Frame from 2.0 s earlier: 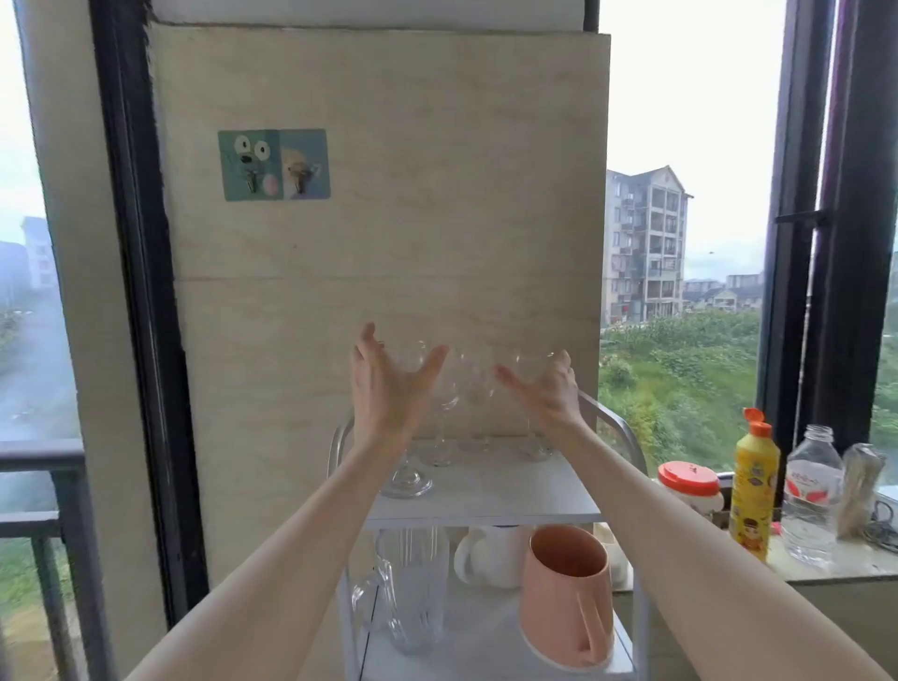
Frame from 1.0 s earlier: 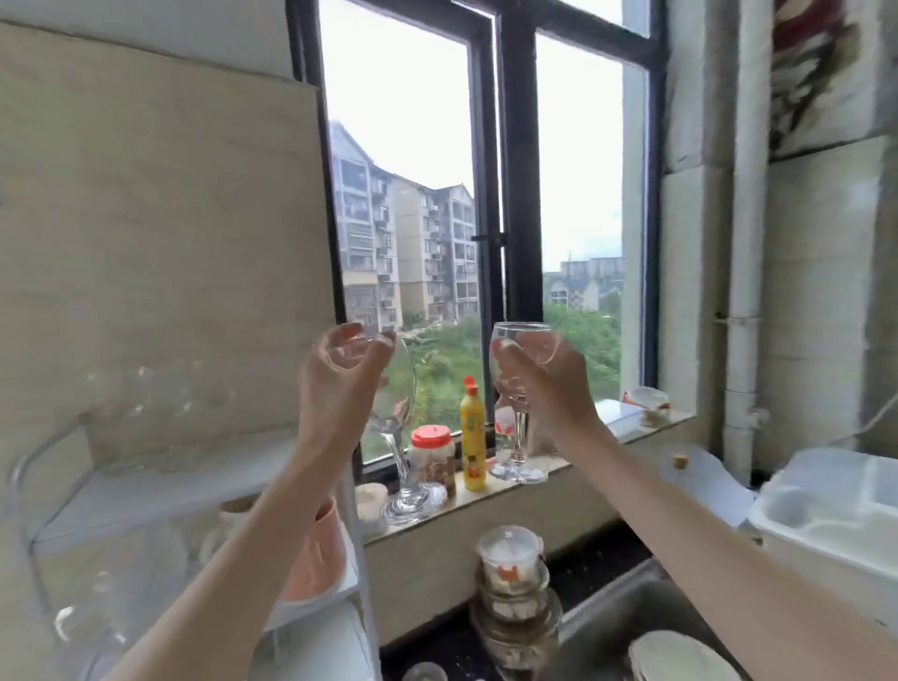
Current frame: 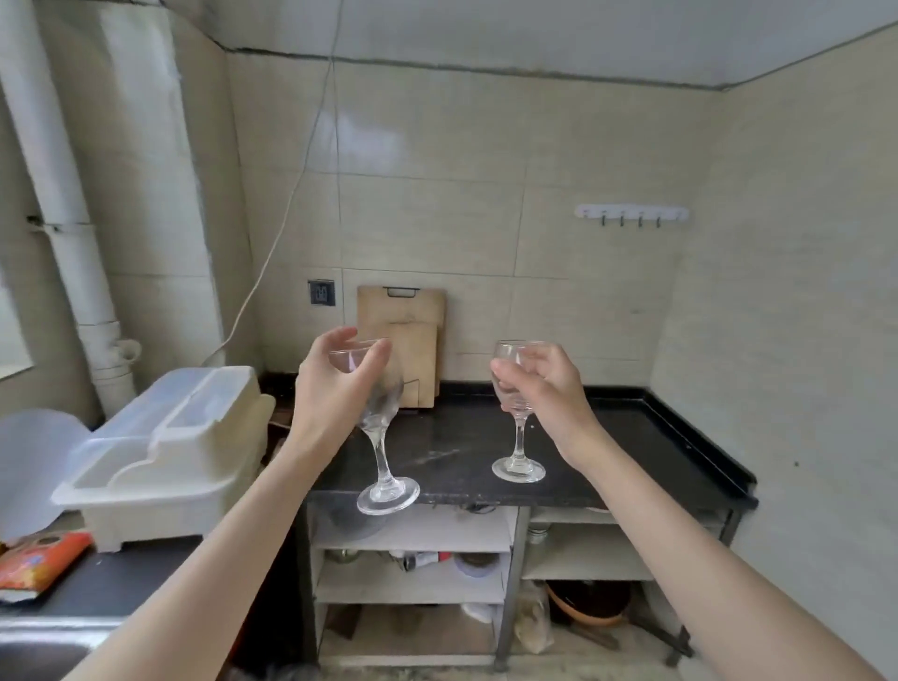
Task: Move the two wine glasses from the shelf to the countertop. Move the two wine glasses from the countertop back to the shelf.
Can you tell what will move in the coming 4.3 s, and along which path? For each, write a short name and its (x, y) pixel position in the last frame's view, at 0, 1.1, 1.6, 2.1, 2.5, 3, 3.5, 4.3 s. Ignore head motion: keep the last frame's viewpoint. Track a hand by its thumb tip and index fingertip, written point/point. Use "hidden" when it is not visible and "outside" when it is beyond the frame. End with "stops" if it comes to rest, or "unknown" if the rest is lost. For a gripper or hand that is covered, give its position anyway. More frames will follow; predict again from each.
large wine glass: (375, 418) (531, 352) (520, 368) (517, 377) (519, 378) (519, 381) (519, 381) hidden
small wine glass: (519, 407) (586, 342) (560, 362) (538, 379) (535, 381) (536, 384) (536, 384) hidden
left hand: (387, 340)/(363, 324) (546, 318)/(522, 314) (533, 351)/(514, 341) (528, 368)/(513, 355) (530, 368)/(516, 354) (531, 369)/(513, 354) (523, 304)/(516, 281) (340, 419)/(309, 334)
right hand: (492, 362)/(514, 350) (572, 330)/(579, 324) (553, 359)/(557, 352) (532, 379)/(535, 372) (528, 380)/(533, 373) (537, 373)/(547, 366) (543, 305)/(545, 279) (379, 390)/(363, 293)

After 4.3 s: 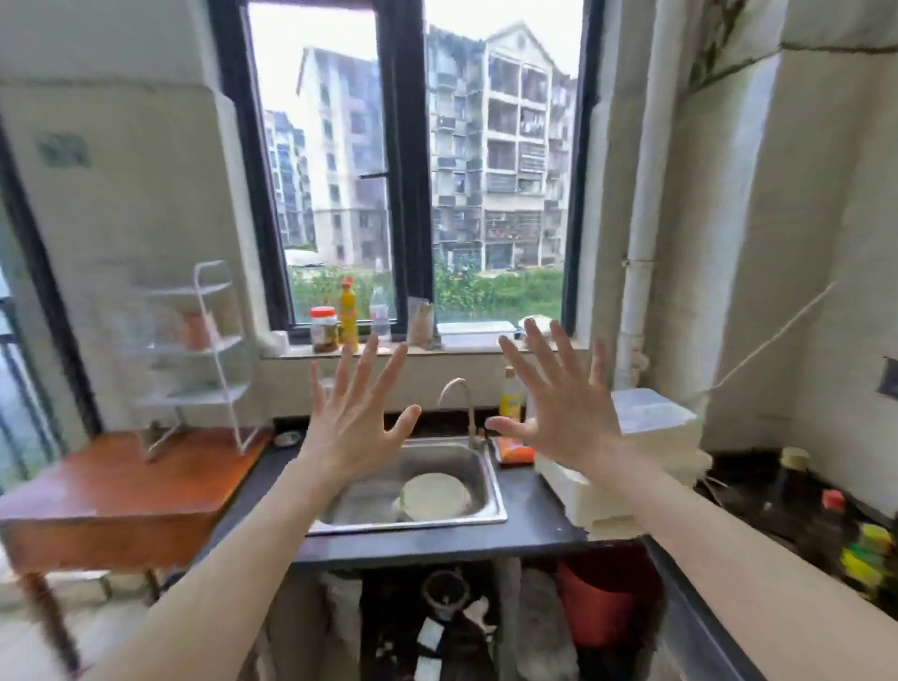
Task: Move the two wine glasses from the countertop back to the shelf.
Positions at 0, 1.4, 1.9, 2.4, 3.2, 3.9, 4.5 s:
small wine glass: hidden (164, 270) (164, 270) (164, 270) (160, 266) (162, 310) (240, 470)
small wine glass: hidden (182, 267) (182, 267) (182, 267) (178, 259) (197, 307) (247, 518)
left hand: (417, 404)/(401, 334) (98, 298)/(80, 266) (109, 251)/(96, 226) (142, 244)/(128, 227) (143, 245)/(131, 234) (128, 280)/(143, 282) (235, 425)/(232, 434)
right hand: (486, 420)/(504, 331) (123, 286)/(132, 248) (141, 249)/(151, 225) (160, 246)/(167, 245) (155, 245)/(170, 249) (161, 279)/(190, 282) (233, 474)/(262, 472)

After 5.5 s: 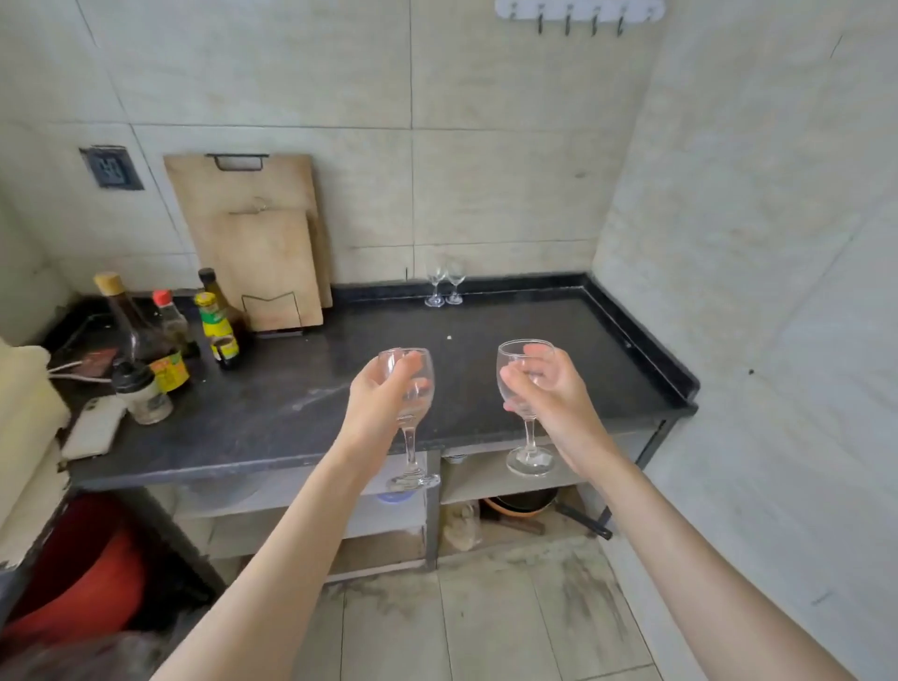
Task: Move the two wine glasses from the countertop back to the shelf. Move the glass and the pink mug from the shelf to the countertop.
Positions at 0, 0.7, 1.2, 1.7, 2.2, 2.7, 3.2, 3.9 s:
small wine glass: (410, 414) (495, 301) (485, 271) (487, 268) (486, 270) (491, 252) hidden hidden
small wine glass: (526, 403) (560, 278) (527, 261) (508, 263) (504, 265) (509, 260) (509, 260) hidden
left hand: (418, 356)/(423, 357) (502, 269)/(498, 282) (494, 257)/(479, 252) (494, 268)/(485, 257) (493, 269)/(479, 257) (497, 250)/(475, 238) (458, 222)/(436, 199) (359, 579)/(230, 602)
right hand: (503, 368)/(519, 351) (543, 266)/(549, 256) (515, 259)/(521, 249) (500, 267)/(505, 257) (497, 272)/(500, 260) (506, 252)/(518, 243) (482, 224)/(483, 190) (362, 486)/(271, 393)

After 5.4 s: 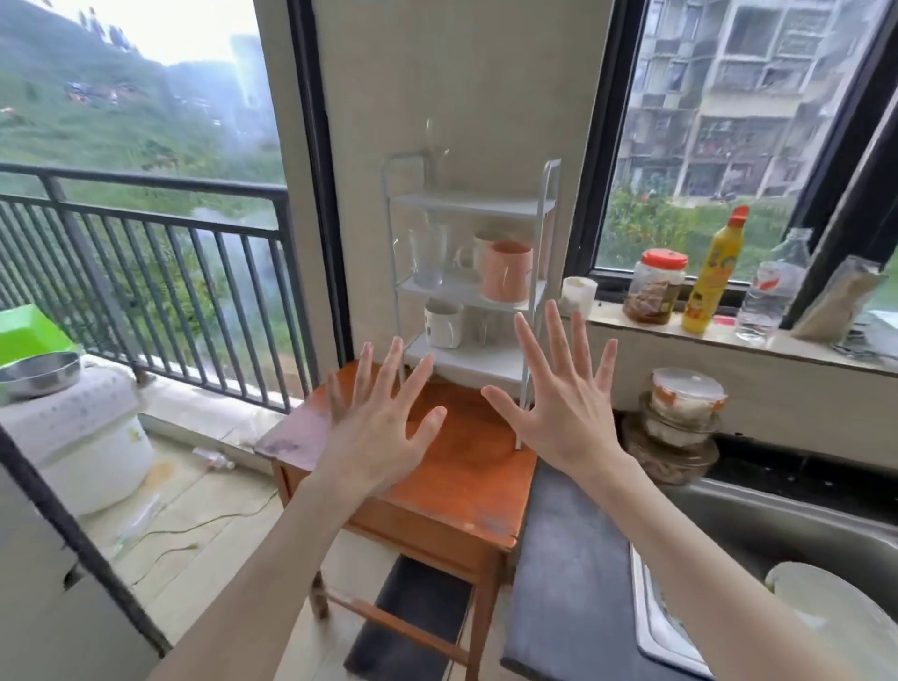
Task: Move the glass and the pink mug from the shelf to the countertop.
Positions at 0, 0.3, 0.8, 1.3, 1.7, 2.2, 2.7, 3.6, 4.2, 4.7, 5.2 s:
ribbed glass mug: (428, 254) (428, 254) (428, 254) (428, 254) (428, 254) (428, 251) (415, 264) (746, 569) hidden hidden hidden
pink mug: (507, 271) (507, 271) (507, 271) (507, 271) (500, 266) (496, 264) (476, 274) outside hidden hidden hidden
left hand: (440, 402)/(428, 345) (401, 319)/(393, 273) (417, 275)/(409, 243) (420, 251)/(410, 225) (417, 248)/(415, 229) (422, 242)/(424, 259) (402, 255)/(406, 271) (711, 529)/(709, 574) unknown
right hand: (484, 384)/(519, 306) (441, 305)/(472, 253) (474, 282)/(502, 256) (491, 281)/(503, 263) (490, 274)/(492, 280) (496, 262)/(486, 279) (485, 279)/(474, 294) outside unknown

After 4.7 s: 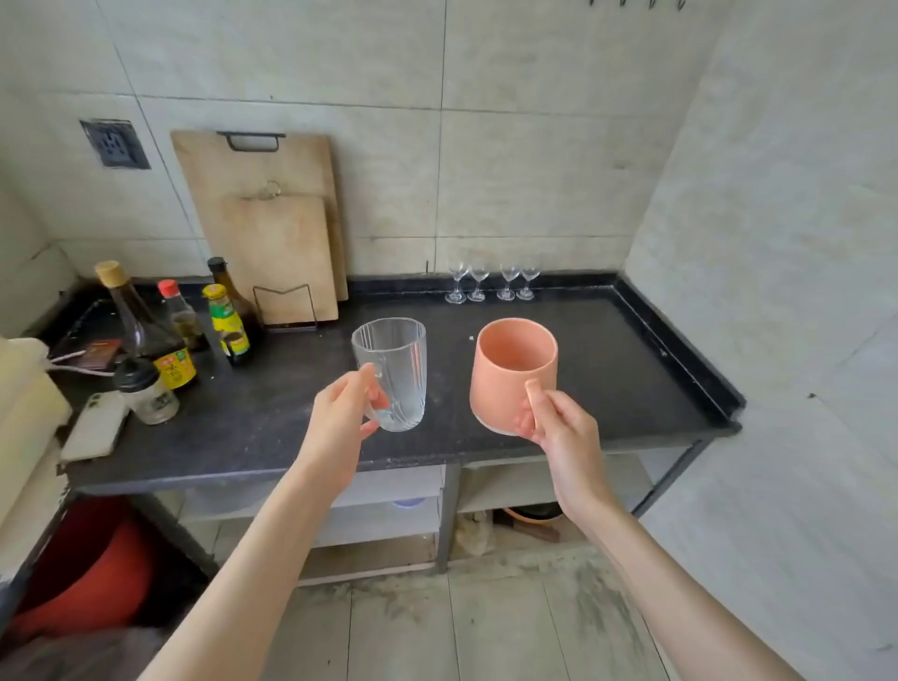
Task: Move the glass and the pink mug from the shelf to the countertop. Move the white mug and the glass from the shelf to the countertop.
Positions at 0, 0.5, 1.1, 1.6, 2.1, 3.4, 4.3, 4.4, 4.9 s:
ribbed glass mug: (391, 374) (449, 300) (459, 288) (458, 281) (458, 285) (518, 237) hidden hidden hidden
pink mug: (514, 375) (521, 311) (497, 292) (490, 296) (487, 301) (539, 251) hidden hidden hidden
left hand: (370, 370)/(378, 399) (437, 307)/(443, 320) (458, 303)/(459, 313) (455, 293)/(460, 302) (456, 296)/(463, 304) (303, 347)/(230, 297) unknown
right hand: (531, 381)/(520, 417) (531, 309)/(525, 330) (505, 290)/(507, 301) (496, 295)/(495, 305) (493, 301)/(491, 315) (324, 332)/(276, 248) unknown

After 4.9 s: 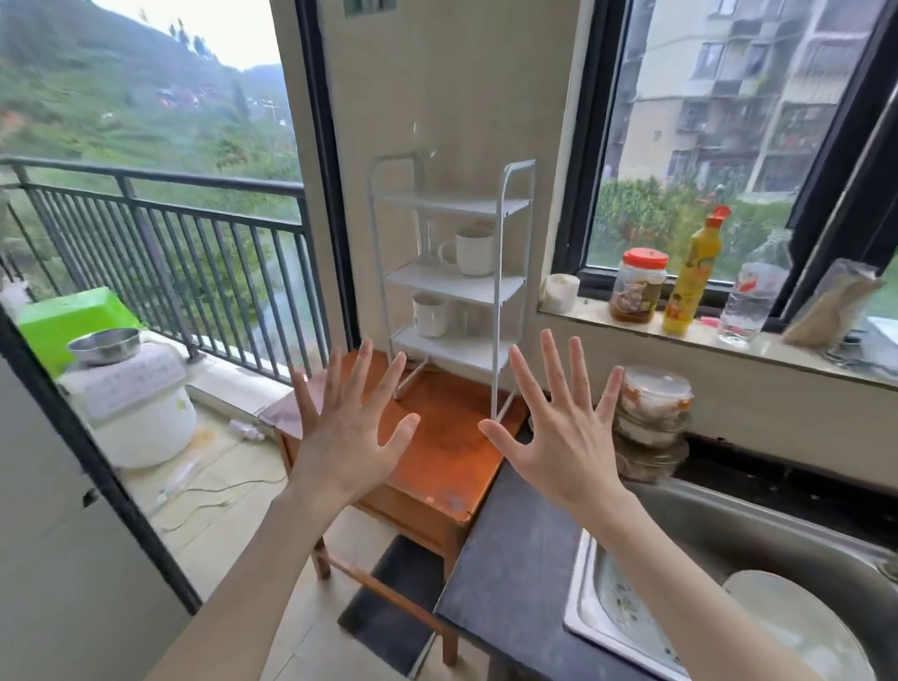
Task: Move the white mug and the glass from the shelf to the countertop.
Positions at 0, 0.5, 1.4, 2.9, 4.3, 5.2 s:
white mug with printed design: (431, 315) (431, 315) (426, 320) (461, 466) hidden hidden
square-patterned glass mug: (470, 322) (470, 322) hidden (542, 535) hidden hidden
left hand: (413, 410)/(395, 348) (398, 360)/(394, 327) (427, 340)/(439, 328) (444, 457)/(436, 478) unknown
right hand: (480, 421)/(513, 341) (424, 365)/(448, 328) (461, 334)/(464, 323) (544, 566)/(506, 582) unknown

